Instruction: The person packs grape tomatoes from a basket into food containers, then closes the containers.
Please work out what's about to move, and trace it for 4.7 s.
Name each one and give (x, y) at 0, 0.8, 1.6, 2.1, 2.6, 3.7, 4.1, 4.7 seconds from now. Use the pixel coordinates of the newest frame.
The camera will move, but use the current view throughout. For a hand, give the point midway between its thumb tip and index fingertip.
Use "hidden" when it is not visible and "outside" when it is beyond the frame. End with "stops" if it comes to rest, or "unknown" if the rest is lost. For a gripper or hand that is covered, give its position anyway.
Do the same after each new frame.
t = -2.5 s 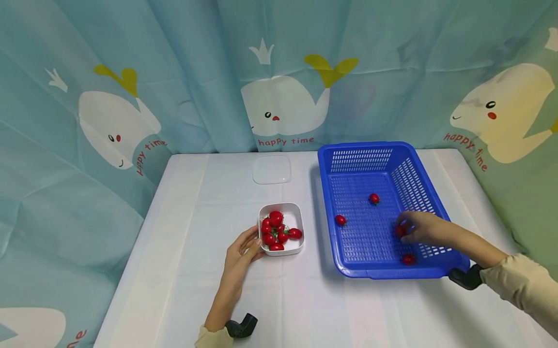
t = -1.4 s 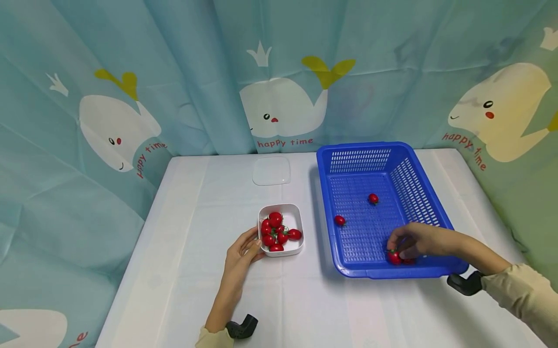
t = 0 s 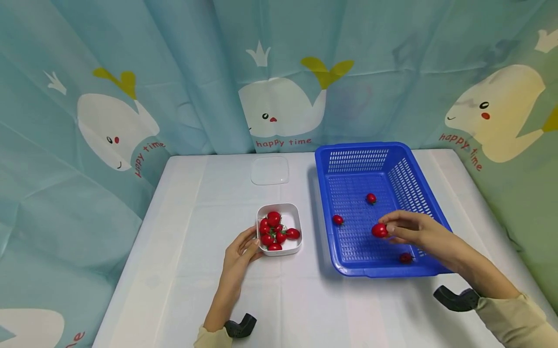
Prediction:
red grape tomato: (379, 230) (347, 229) (297, 232) (279, 229) stops
right hand: (385, 228) (355, 231) (302, 238) (280, 233) (277, 238) (284, 238) (300, 241) (357, 245)

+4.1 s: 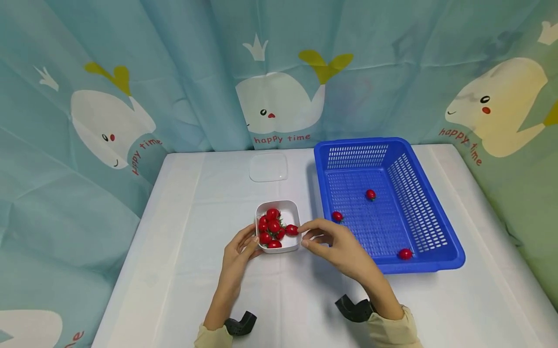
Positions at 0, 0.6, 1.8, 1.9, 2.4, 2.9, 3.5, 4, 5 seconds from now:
red grape tomato: (405, 254) (405, 254) (405, 254) (404, 255) (399, 253) (398, 249) (395, 245) (399, 235) (377, 220)
right hand: (300, 239) (357, 242) (394, 248) (394, 248) (399, 255) (397, 255) (393, 247) (401, 235) (377, 221)

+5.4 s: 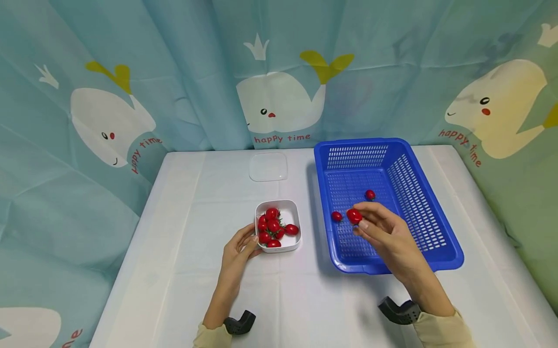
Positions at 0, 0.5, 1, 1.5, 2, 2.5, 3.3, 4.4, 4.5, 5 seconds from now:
red grape tomato: (355, 216) (324, 213) (298, 216) (280, 230) (275, 236) hidden hidden (288, 241) stops
right hand: (357, 216) (327, 213) (298, 217) (278, 231) (274, 239) (274, 238) (272, 243) (331, 207) (335, 204) (341, 212)

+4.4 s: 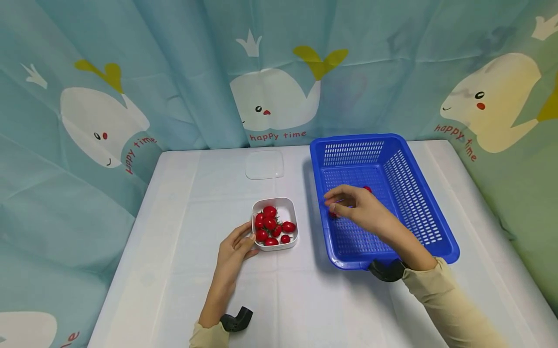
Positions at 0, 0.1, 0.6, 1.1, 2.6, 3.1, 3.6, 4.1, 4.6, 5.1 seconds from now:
red grape tomato: (333, 215) (333, 215) (333, 215) (334, 215) (319, 194) (296, 191) (287, 199) (286, 203) (285, 210) (288, 213)
right hand: (327, 204) (331, 201) (338, 209) (337, 217) (320, 193) (298, 189) (287, 198) (286, 203) stops

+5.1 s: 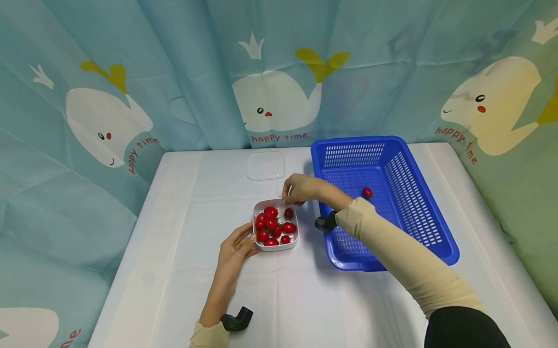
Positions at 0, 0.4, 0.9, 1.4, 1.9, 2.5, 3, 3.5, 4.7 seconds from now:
red grape tomato: (367, 193) (367, 193) (367, 193) (367, 193) (367, 193) (366, 192) (364, 195) (364, 197) (348, 191)
right hand: (285, 203) (287, 197) (302, 184) (322, 172) (346, 173) (366, 190) (367, 195) (365, 199) (350, 190)

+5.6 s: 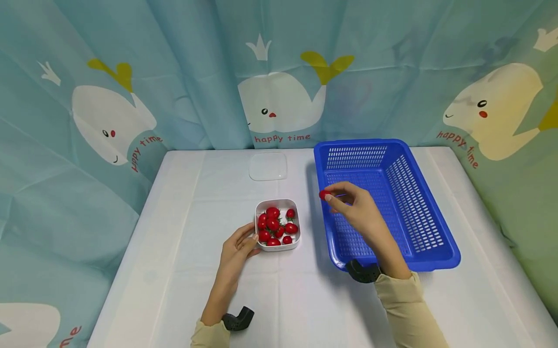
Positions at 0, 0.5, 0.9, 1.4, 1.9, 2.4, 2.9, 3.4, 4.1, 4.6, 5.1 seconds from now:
red grape tomato: (324, 195) (301, 206) (290, 213) (283, 218) (282, 219) (277, 215) stops
left hand: (257, 231) (257, 231) (257, 231) (257, 230) (257, 231) (257, 230) (253, 228) (244, 220) (233, 178) (244, 171) (241, 176)
right hand: (325, 194) (300, 206) (289, 214) (283, 218) (282, 221) (289, 217) (293, 213) (294, 203) (294, 178) (292, 172) (292, 177)

